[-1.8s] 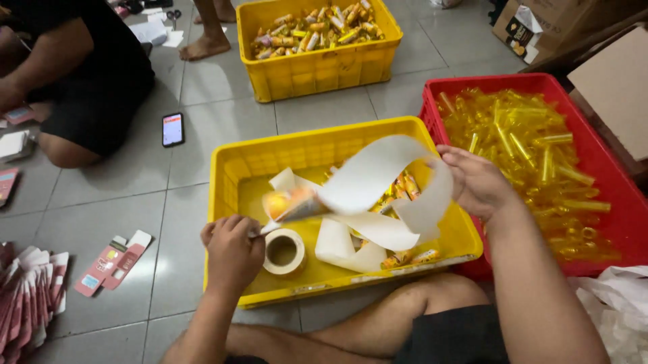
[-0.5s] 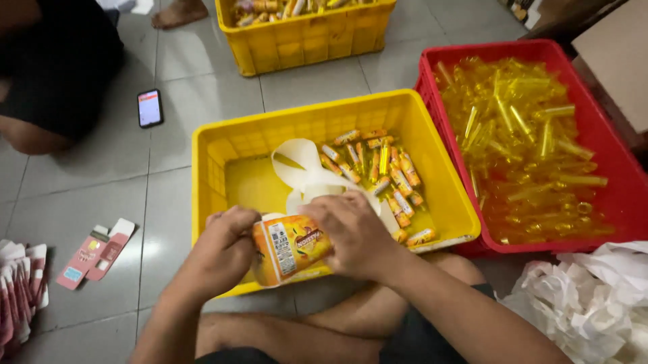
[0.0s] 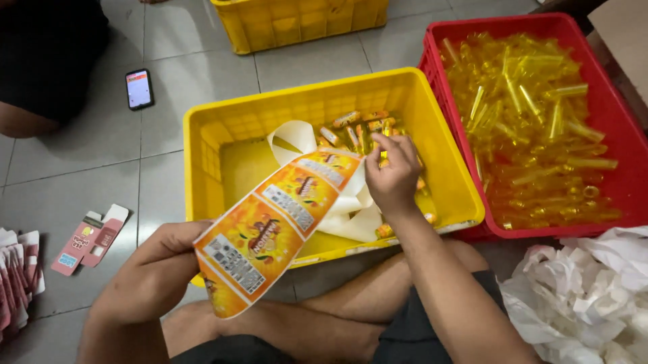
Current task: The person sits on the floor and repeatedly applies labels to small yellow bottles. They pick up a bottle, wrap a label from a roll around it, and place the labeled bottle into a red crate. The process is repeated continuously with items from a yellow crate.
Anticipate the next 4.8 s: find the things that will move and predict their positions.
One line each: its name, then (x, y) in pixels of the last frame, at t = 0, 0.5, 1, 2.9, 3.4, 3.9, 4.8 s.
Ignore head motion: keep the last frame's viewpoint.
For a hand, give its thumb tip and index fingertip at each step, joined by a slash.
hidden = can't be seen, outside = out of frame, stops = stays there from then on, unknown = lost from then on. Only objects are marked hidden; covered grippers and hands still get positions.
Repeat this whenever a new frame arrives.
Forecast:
strip of orange labels on white backing: (294, 200) (254, 224) (253, 190) (280, 233) (278, 228) (279, 229) (268, 229)
single orange label: hidden hidden hidden (322, 195) (315, 195) (319, 197) (304, 179)
left hand: (213, 263)/(241, 250) (168, 220)/(175, 209) (96, 206)/(114, 187) (311, 211)/(304, 189) (305, 212)/(297, 190) (302, 214)/(301, 189) (300, 205)/(309, 189)
right hand: (378, 150)/(375, 136) (309, 212)/(313, 185) (348, 198)/(341, 198) unknown

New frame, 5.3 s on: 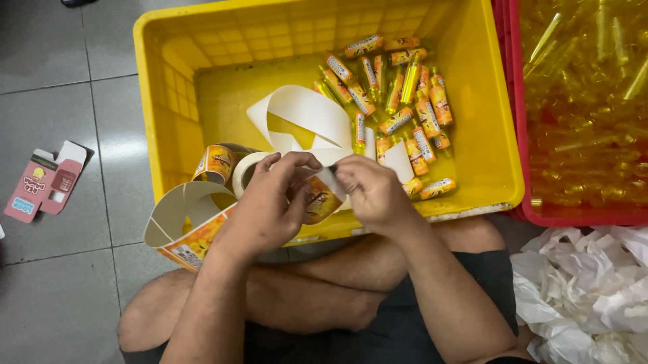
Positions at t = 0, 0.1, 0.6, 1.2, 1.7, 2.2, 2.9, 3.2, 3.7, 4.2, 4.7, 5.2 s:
strip of orange labels on white backing: (273, 207) (285, 198) (241, 156) (228, 160) stops
single orange label: (332, 182) (355, 164) (349, 185) (562, 167) (594, 179) (589, 186) (317, 215) (315, 191) (305, 179) (297, 181) (297, 169) (315, 182)
small yellow bottle: hidden hidden hidden hidden hidden (559, 131) (247, 177) (251, 177) (249, 164) (241, 167) (244, 170) (250, 168)
left hand: (305, 191)/(318, 165) (289, 188)/(302, 159) (317, 166)/(325, 145) (539, 175)/(533, 125) (592, 76)/(543, 86) (554, 157)/(536, 131) (257, 206)/(234, 164) (241, 194)/(242, 159) (234, 167)/(245, 136) (230, 177)/(240, 142) (233, 179)/(230, 138) (232, 166)/(244, 134)
right hand: (339, 172)/(331, 176) (373, 157)/(368, 165) (367, 207)/(365, 198) (577, 175)/(563, 182) (599, 201)/(589, 195) (582, 196)/(592, 189) (322, 225)/(323, 209) (329, 191)/(342, 193) (312, 185)/(310, 171) (308, 179)/(301, 163) (310, 178)/(304, 157) (317, 173)/(314, 163)

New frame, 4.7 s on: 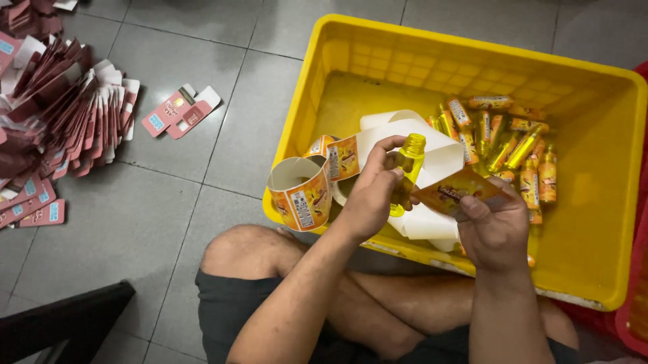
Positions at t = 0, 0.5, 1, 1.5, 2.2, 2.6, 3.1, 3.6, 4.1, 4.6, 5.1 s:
single orange label: (459, 192) (467, 210) (464, 214) (469, 215) (465, 212) (457, 212) (452, 213) (452, 214) (454, 214) (456, 217) (457, 225)
small yellow bottle: (406, 174) (407, 174) (414, 175) (417, 179) (427, 187) (429, 190) (436, 196) (433, 198) (435, 201) (439, 205) (441, 210)
left hand: (395, 178)/(404, 141) (400, 166)/(410, 142) (402, 170)/(411, 138) (412, 176)/(416, 141) (421, 178)/(431, 150) (423, 179)/(435, 152) (430, 184)/(445, 154) (423, 187)/(437, 158) (424, 191)/(439, 162) (428, 198)/(447, 163) (460, 262)/(456, 181)
right hand: (470, 205)/(473, 184) (472, 203)/(474, 192) (471, 201)/(469, 199) (475, 203)/(476, 200) (469, 200)/(469, 201) (462, 198)/(463, 200) (457, 200)/(457, 204) (457, 201)/(458, 204) (457, 201)/(459, 205) (463, 205)/(460, 209) (493, 200)/(476, 219)

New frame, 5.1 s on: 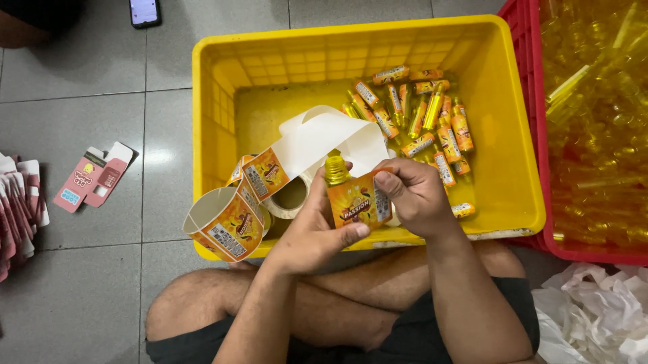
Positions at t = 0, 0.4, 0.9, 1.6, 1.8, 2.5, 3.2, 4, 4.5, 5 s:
strip of orange labels on white backing: (277, 167) (277, 167) (277, 167) (277, 167) (277, 167) (277, 167) (277, 167) (277, 167) (285, 190) (313, 180)
single orange label: (359, 201) (367, 214) (380, 199) (402, 214) (402, 213) (399, 200) (371, 199) (391, 141) (410, 145) (410, 145)
small yellow bottle: (341, 192) (344, 206) (361, 193) (398, 207) (399, 205) (397, 195) (366, 196) (388, 140) (409, 144) (409, 144)
left hand: (367, 235)/(349, 161) (343, 208)/(355, 183) (365, 229)/(353, 163) (365, 249)/(371, 204) (365, 243)/(369, 196) (357, 228)/(360, 188) (350, 215)/(343, 187) (280, 186)/(247, 145) (272, 213)/(268, 176) (301, 201)/(297, 184)
right hand: (382, 169)/(375, 191) (388, 174)/(385, 201) (396, 166)/(390, 193) (391, 170)/(388, 203) (384, 177)/(375, 201) (373, 186)/(368, 192) (353, 187)/(350, 178) (408, 136)/(409, 128) (341, 181)/(347, 161) (335, 184)/(363, 148)

